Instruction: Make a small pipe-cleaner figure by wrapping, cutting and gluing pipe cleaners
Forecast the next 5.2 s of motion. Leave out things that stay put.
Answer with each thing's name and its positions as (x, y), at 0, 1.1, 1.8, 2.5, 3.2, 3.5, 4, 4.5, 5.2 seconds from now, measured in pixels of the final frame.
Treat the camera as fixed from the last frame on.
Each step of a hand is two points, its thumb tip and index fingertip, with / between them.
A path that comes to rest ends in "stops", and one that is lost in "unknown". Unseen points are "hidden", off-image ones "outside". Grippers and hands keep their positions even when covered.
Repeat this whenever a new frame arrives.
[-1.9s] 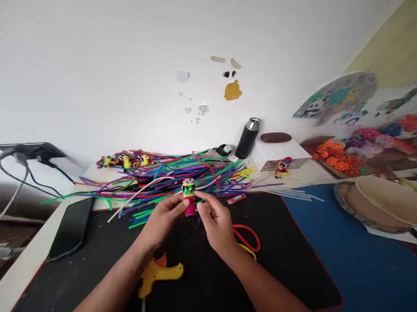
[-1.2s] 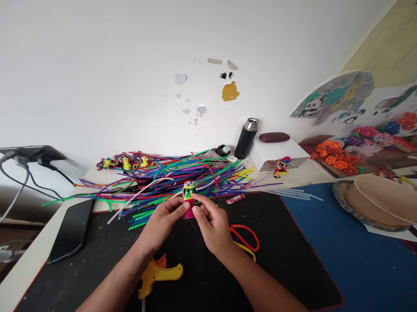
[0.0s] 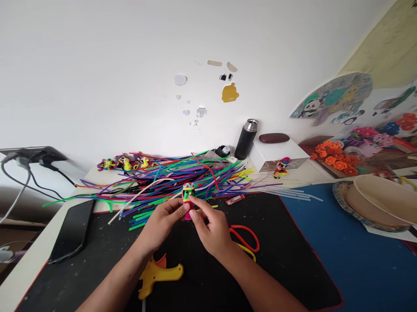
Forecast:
left hand: (193, 204)/(194, 208) (191, 204)/(190, 211) (188, 209)/(182, 219) (187, 206)/(180, 219) (186, 202)/(181, 215) (186, 202)/(180, 216) (192, 204)/(183, 217) (193, 205)/(188, 216) (192, 205)/(189, 216)
right hand: (192, 212)/(187, 197) (192, 211)/(188, 196) (188, 216)/(184, 198) (188, 216)/(184, 198) (199, 203)/(192, 198) (199, 201)/(193, 199) (193, 210)/(187, 200) (191, 214)/(186, 200) (190, 214)/(186, 198)

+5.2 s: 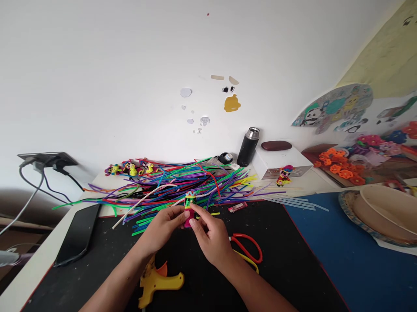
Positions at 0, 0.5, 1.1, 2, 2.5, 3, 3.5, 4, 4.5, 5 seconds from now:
pink, green and yellow pipe-cleaner figure: (190, 208) (189, 208) (189, 208) (183, 202) (196, 212) (248, 218) (256, 220) (253, 223) stops
tiny dark craft piece: hidden hidden hidden hidden hidden hidden hidden hidden (243, 169) (219, 195)
left hand: (195, 211)/(192, 222) (194, 211)/(191, 222) (193, 212)/(190, 223) (185, 206)/(183, 215) (201, 220)/(197, 225) (225, 216)/(221, 208) (252, 189)/(250, 181) (254, 192)/(251, 184) (245, 173)/(242, 172) (224, 198)/(218, 195)
right hand: (192, 220)/(189, 204) (190, 222)/(188, 205) (191, 223)/(188, 206) (192, 216)/(187, 218) (196, 229)/(193, 231) (252, 231)/(250, 236) (262, 231)/(262, 242) (259, 235)/(260, 245) (257, 232)/(258, 242) (253, 228)/(258, 239)

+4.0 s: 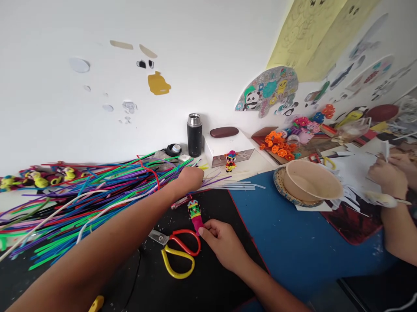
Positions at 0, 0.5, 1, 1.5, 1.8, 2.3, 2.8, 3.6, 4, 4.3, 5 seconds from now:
yellow hot glue gun: (96, 304) (96, 304) (96, 304) (96, 304) (96, 304) (96, 304) (96, 304) outside outside (1, 302) (1, 302)
tiny dark craft piece: hidden (179, 162) (142, 197) (109, 227) (110, 233) (119, 238) (133, 234) (125, 246) (121, 248) (125, 241) (138, 222)
left hand: (204, 183)/(203, 175) (179, 166)/(179, 165) (141, 201)/(146, 196) (107, 227)/(109, 223) (107, 235)/(111, 237) (112, 242)/(114, 242) (97, 254)/(104, 242) (90, 310)/(99, 305) (28, 303)/(64, 280) (89, 283)/(103, 252) (108, 233)/(108, 244)
right hand: (196, 228)/(200, 237) (196, 226)/(200, 234) (195, 222)/(201, 231) (196, 224)/(204, 231) (193, 233)/(199, 241) (118, 242)/(125, 237) (129, 232)/(137, 238) (119, 249)/(134, 248) (116, 252)/(129, 253) (121, 242)/(132, 247) (134, 222)/(141, 227)

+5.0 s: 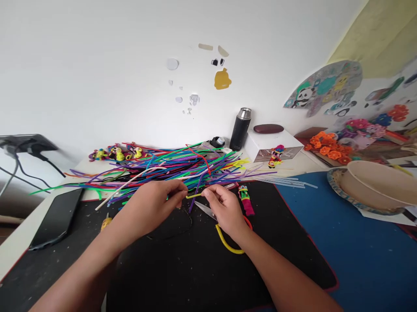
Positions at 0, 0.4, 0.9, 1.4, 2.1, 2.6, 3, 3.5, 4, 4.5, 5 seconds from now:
red and yellow scissors: (222, 224) (222, 224) (222, 224) (222, 224) (221, 222) (222, 224) (224, 237) (226, 243) (216, 234) (216, 231) (213, 228)
tiny dark craft piece: (204, 192) (196, 198) (197, 199) (196, 199) (187, 191) (189, 196) (198, 200) (191, 191) (189, 188) (198, 195) (199, 200)
left hand: (186, 192)/(182, 203) (195, 198)/(190, 210) (193, 204)/(192, 210) (194, 203)/(192, 207) (191, 192)/(187, 197) (194, 197)/(189, 200) (198, 205)/(195, 207) (194, 193)/(190, 197) (192, 186)/(188, 192) (200, 195)/(196, 203) (200, 201)/(197, 208)
right hand: (204, 189)/(203, 198) (198, 198)/(197, 199) (200, 197)/(200, 202) (201, 196)/(201, 201) (228, 241)/(226, 226) (233, 233)/(225, 216) (230, 248)/(225, 233) (223, 241)/(216, 240) (218, 221)/(203, 229) (201, 224)/(202, 231) (198, 225)/(201, 231)

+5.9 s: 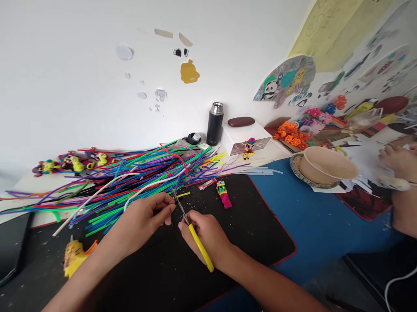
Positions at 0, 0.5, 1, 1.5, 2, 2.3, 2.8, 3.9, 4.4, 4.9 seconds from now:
red and yellow scissors: (192, 229) (201, 227) (209, 231) (208, 237) (209, 238) (222, 228) (214, 228) (199, 234) (195, 235) (198, 236)
tiny dark craft piece: (176, 205) (186, 204) (198, 205) (185, 200) (175, 203) (174, 199) (180, 198) (184, 204) (182, 208) (186, 209)
left hand: (179, 205)/(175, 213) (185, 206)/(182, 212) (196, 207)/(194, 214) (189, 201)/(183, 206) (181, 201)/(173, 208) (180, 195)/(172, 202) (185, 195)/(178, 202) (191, 205)/(183, 209) (189, 207)/(181, 212) (190, 211)/(182, 215)
right hand: (179, 226)/(189, 234) (189, 223)/(192, 233) (198, 221)/(199, 229) (194, 227)/(197, 240) (196, 225)/(195, 240) (225, 207)/(199, 223) (209, 214)/(197, 230) (181, 229)/(189, 238) (179, 233)/(189, 240) (182, 231)/(189, 241)

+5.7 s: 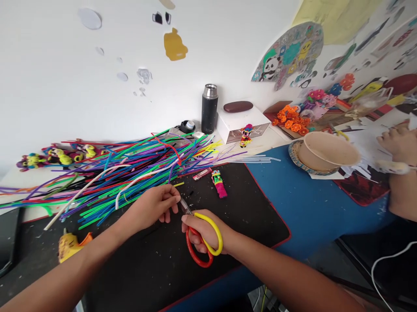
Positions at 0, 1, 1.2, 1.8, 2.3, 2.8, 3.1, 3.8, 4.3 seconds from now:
red and yellow scissors: (195, 226) (208, 219) (207, 218) (196, 204) (188, 204) (191, 203) stops
tiny dark craft piece: (180, 198) (184, 197) (186, 196) (168, 196) (171, 203) (174, 204) (173, 199) (178, 203) (177, 203)
left hand: (185, 197)/(178, 201) (180, 200)/(183, 202) (180, 200)/(181, 205) (174, 195)/(169, 200) (173, 204)/(173, 207) (179, 204)/(174, 209) (177, 195)/(171, 205) (183, 202)/(178, 212) (182, 206)/(176, 213)
right hand: (181, 216)/(184, 230) (193, 214)/(194, 221) (192, 213)/(194, 221) (180, 199)/(183, 204) (170, 199)/(174, 203) (175, 197)/(179, 203) stops

